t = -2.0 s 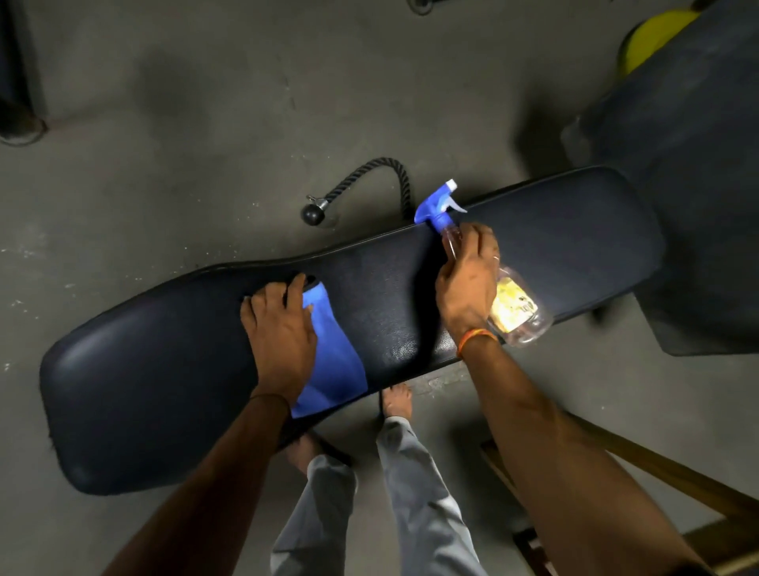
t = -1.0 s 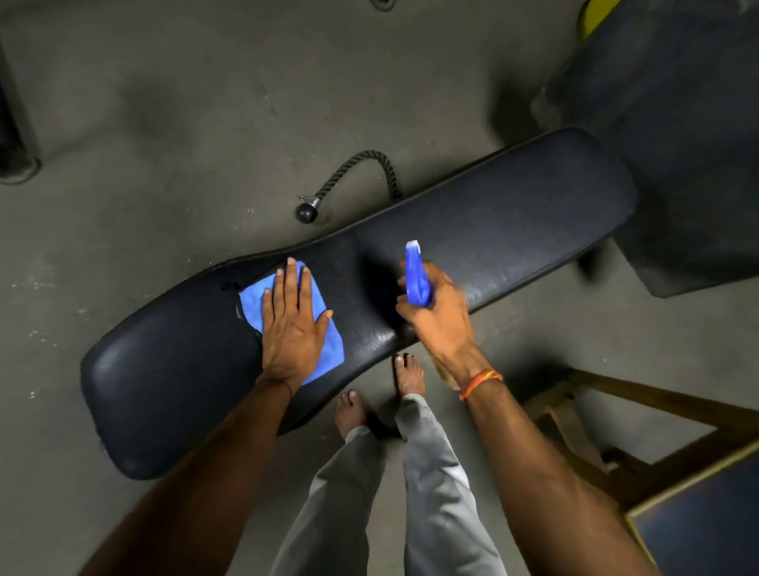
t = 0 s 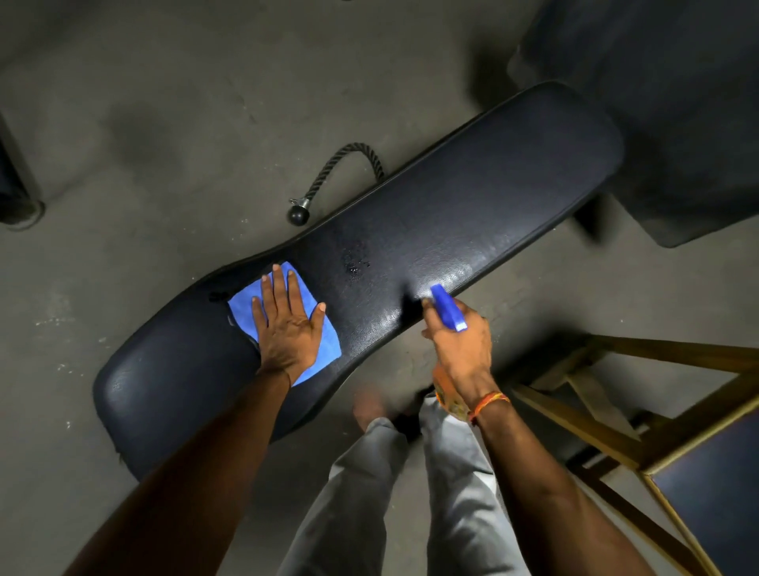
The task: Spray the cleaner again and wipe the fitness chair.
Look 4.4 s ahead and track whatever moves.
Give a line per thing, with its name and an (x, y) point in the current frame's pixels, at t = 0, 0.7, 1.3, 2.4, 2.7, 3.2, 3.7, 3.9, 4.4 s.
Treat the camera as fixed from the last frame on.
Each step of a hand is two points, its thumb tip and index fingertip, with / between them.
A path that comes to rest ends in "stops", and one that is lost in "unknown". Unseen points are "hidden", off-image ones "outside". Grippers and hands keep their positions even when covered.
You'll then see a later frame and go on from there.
clear spray bottle with blue trigger: (451, 353) (475, 359) (536, 318) (551, 315) (509, 323) (584, 285) (551, 266) (564, 248) (546, 291)
left hand: (318, 306)/(286, 278) (365, 250)/(329, 223) (413, 276)/(369, 210) (422, 281)/(429, 203) (457, 265)/(434, 198) stops
right hand: (424, 298)/(431, 315) (449, 328)/(458, 336) (531, 261)/(531, 284) (545, 258)/(544, 278) (496, 292)/(503, 302) (605, 224)/(586, 250) (550, 209)/(544, 235) (568, 188)/(560, 214) (541, 232)/(542, 244)

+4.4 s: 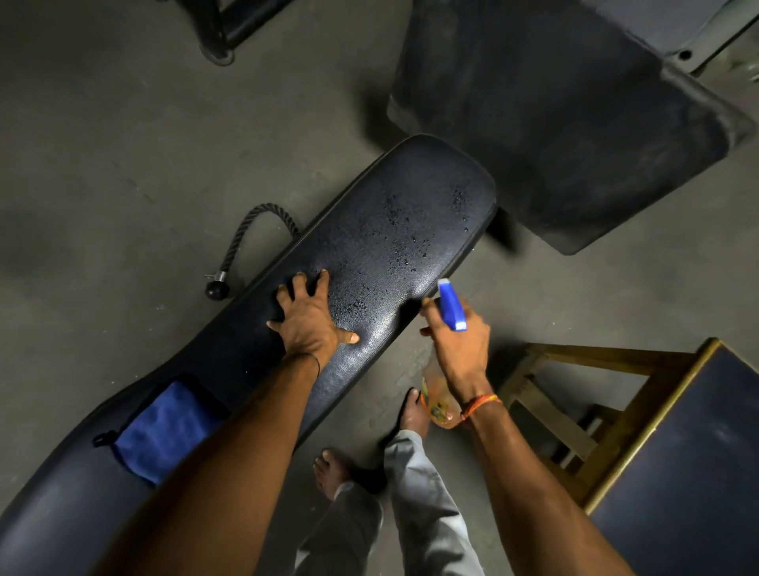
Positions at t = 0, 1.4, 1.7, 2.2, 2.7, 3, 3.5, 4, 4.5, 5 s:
clear spray bottle with blue trigger: (445, 356) (200, 465) (121, 541) (113, 547) (100, 558) (98, 551) stops
blue towel with black trim: (170, 436) (170, 436) (170, 436) (188, 447) (202, 436) (233, 432) (249, 394) (261, 374) (273, 354) (288, 342)
left hand: (360, 343)/(326, 273) (218, 532)/(197, 522) outside outside (139, 546)/(111, 518) (139, 520)/(102, 498) (158, 455)/(126, 434) (169, 449)/(124, 434) (168, 448)/(125, 433) (217, 387)/(187, 364)
right hand: (425, 300)/(430, 311) (220, 474)/(222, 437) (228, 485)/(211, 480) (208, 523)/(189, 504) (156, 480)/(144, 449) (210, 470)/(178, 442) (220, 423)/(199, 389) (230, 396)/(218, 360) (241, 375)/(232, 339) (263, 364)/(249, 328)

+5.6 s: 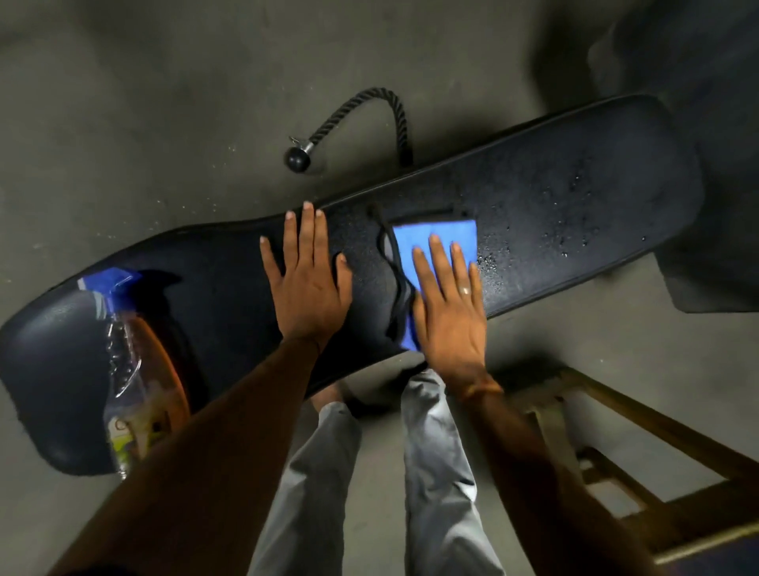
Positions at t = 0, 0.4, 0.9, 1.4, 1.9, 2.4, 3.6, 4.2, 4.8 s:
blue towel with black trim: (433, 283) (446, 218) (453, 190) (479, 183) (518, 194) (544, 202) (565, 157) (588, 198) (614, 213)
left hand: (337, 257)/(310, 214) (337, 257)/(313, 214) (337, 257)/(314, 214) (337, 257)/(314, 214) (368, 229)/(335, 196) (459, 201)/(434, 161) (458, 200)/(435, 160) (459, 200)/(443, 159) (459, 200)/(442, 160)
right hand: (420, 296)/(422, 249) (421, 224)/(431, 181) (428, 191)/(437, 147) (454, 183)/(460, 145) (505, 193)/(504, 152) (525, 203)/(533, 161) (542, 148)/(552, 116) (566, 204)/(583, 161) (586, 222)/(608, 186)

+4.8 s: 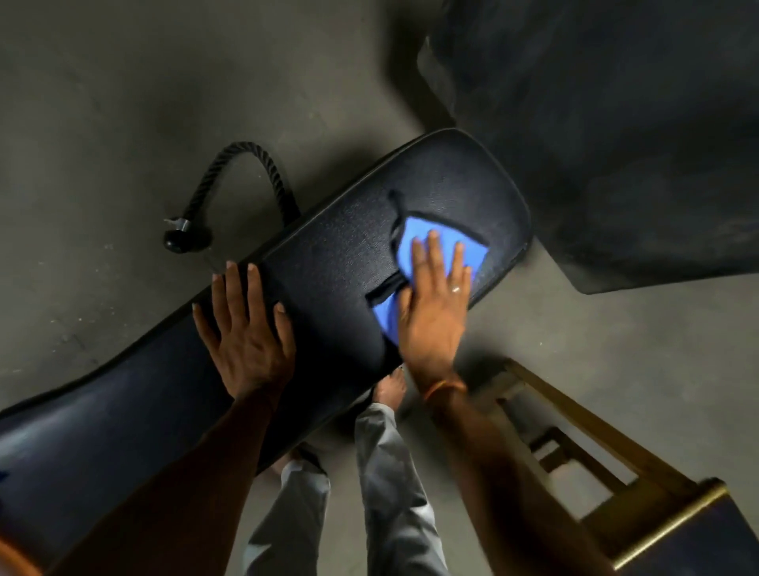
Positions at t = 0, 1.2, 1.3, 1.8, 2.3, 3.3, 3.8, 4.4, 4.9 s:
blue towel with black trim: (427, 279) (423, 249) (432, 225) (443, 218) (503, 223) (431, 273) (385, 292) (331, 350) (307, 451)
left hand: (272, 306)/(243, 270) (357, 231)/(340, 186) (358, 232)/(341, 187) (358, 232)/(341, 189) (359, 232)/(342, 189) (354, 231)/(338, 190) (317, 272)/(303, 231) (254, 357)/(234, 318) (231, 397)/(303, 388)
right hand: (408, 289)/(423, 243) (410, 257)/(410, 211) (420, 227)/(422, 183) (429, 221)/(434, 178) (502, 217)/(520, 196) (413, 273)/(426, 237) (373, 298)/(368, 258) (329, 373)/(305, 331) (288, 431)/(277, 410)

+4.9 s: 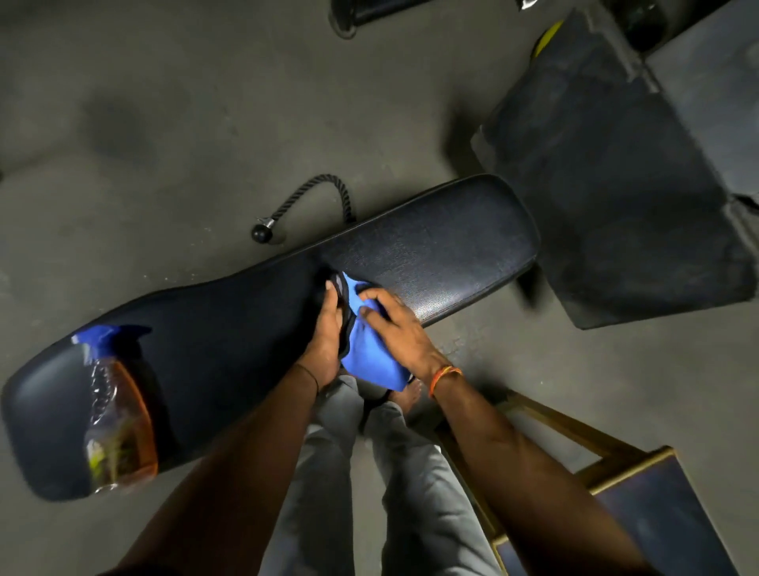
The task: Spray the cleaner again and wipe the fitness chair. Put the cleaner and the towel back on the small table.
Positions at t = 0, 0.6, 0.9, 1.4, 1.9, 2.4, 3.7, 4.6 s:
clear spray bottle with blue trigger: (116, 410) (116, 410) (116, 410) (116, 410) (125, 400) (155, 395) (514, 523) (684, 543)
blue towel with black trim: (372, 335) (314, 358) (252, 375) (173, 407) (190, 397) (193, 409) outside outside
left hand: (338, 283)/(375, 298) (302, 337)/(303, 330) (225, 383)/(206, 334) (145, 411)/(141, 390) (93, 401)/(52, 395) (133, 423)/(101, 417) outside outside
right hand: (366, 314)/(360, 303) (329, 349)/(351, 315) (292, 402)/(281, 351) (197, 401)/(201, 384) (193, 398)/(208, 379) (183, 427)/(218, 396) outside outside

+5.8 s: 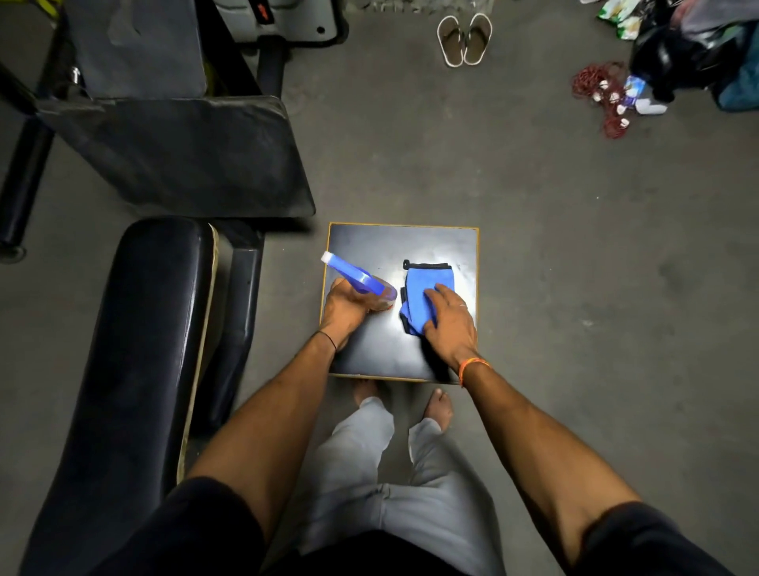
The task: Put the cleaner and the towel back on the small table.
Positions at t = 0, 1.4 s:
clear spray bottle with blue trigger: (365, 289) (382, 282)

